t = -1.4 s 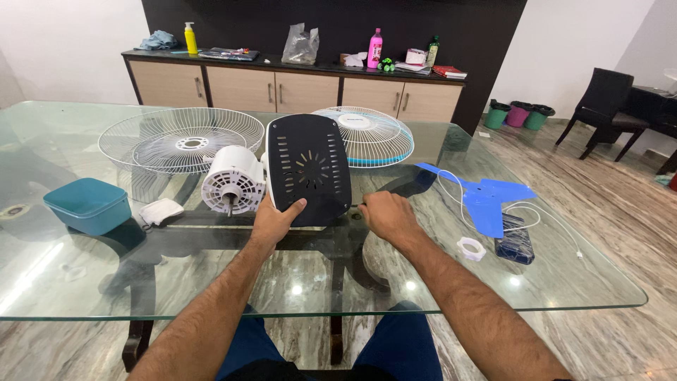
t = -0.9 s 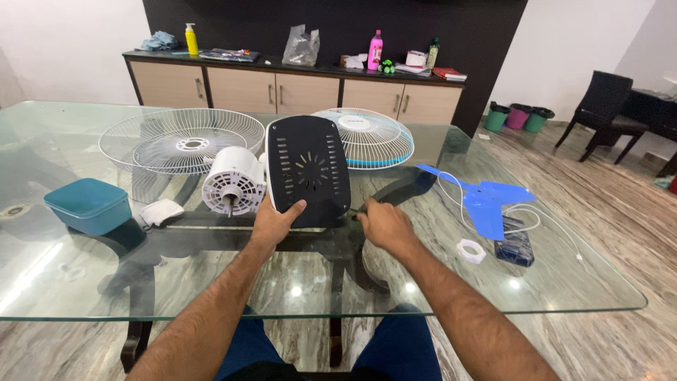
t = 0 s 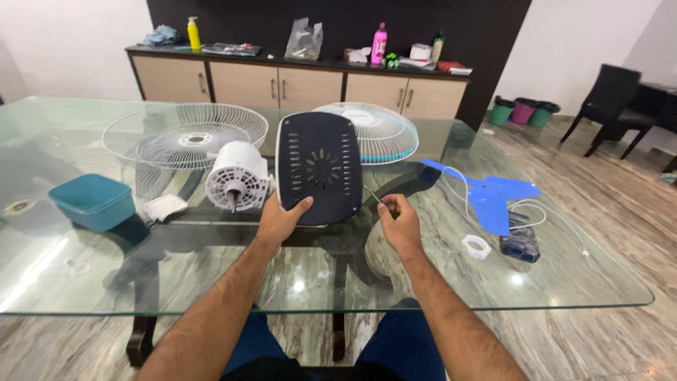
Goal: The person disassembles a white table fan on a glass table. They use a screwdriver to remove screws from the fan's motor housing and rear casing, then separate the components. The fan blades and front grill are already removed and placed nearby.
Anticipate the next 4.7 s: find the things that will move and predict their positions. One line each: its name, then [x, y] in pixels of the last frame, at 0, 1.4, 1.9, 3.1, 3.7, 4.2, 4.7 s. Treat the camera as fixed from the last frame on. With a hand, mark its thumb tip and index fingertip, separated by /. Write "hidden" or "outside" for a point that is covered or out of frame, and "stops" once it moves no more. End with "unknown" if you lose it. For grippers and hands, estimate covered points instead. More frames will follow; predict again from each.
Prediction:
green-handled screwdriver: [385, 205] [358, 207] [356, 209] [356, 209] hidden hidden [359, 210]
right hand: [381, 206]/[384, 201] [365, 208]/[367, 209] [361, 211]/[363, 215] [361, 211]/[362, 216] [364, 214]/[369, 216] [367, 215]/[368, 216] [364, 208]/[369, 219]

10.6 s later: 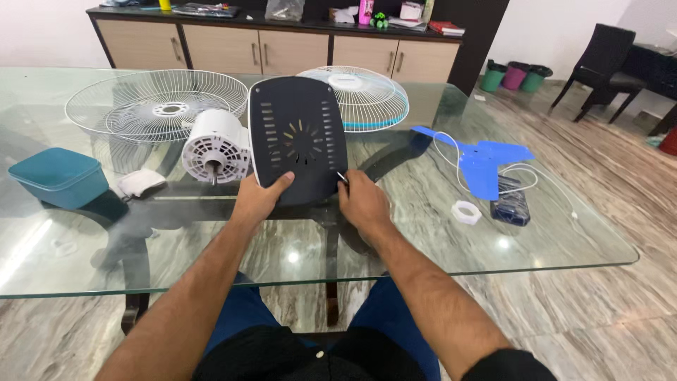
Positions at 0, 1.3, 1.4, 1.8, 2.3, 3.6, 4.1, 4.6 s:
green-handled screwdriver: [344, 180] [349, 180] [348, 179] [351, 178] [350, 182] [376, 172] [322, 212] [328, 217]
left hand: [292, 177]/[284, 171] [291, 177]/[285, 170] [292, 176]/[287, 170] [291, 177]/[286, 171] [292, 178]/[287, 173] [290, 180]/[286, 179] [297, 183]/[294, 186] [299, 186]/[296, 185]
right hand: [342, 184]/[348, 180] [341, 183]/[351, 185] [341, 185]/[350, 185] [340, 187]/[351, 187] [341, 189]/[350, 191] [373, 171]/[373, 161] [320, 215]/[320, 207] [325, 216]/[327, 216]

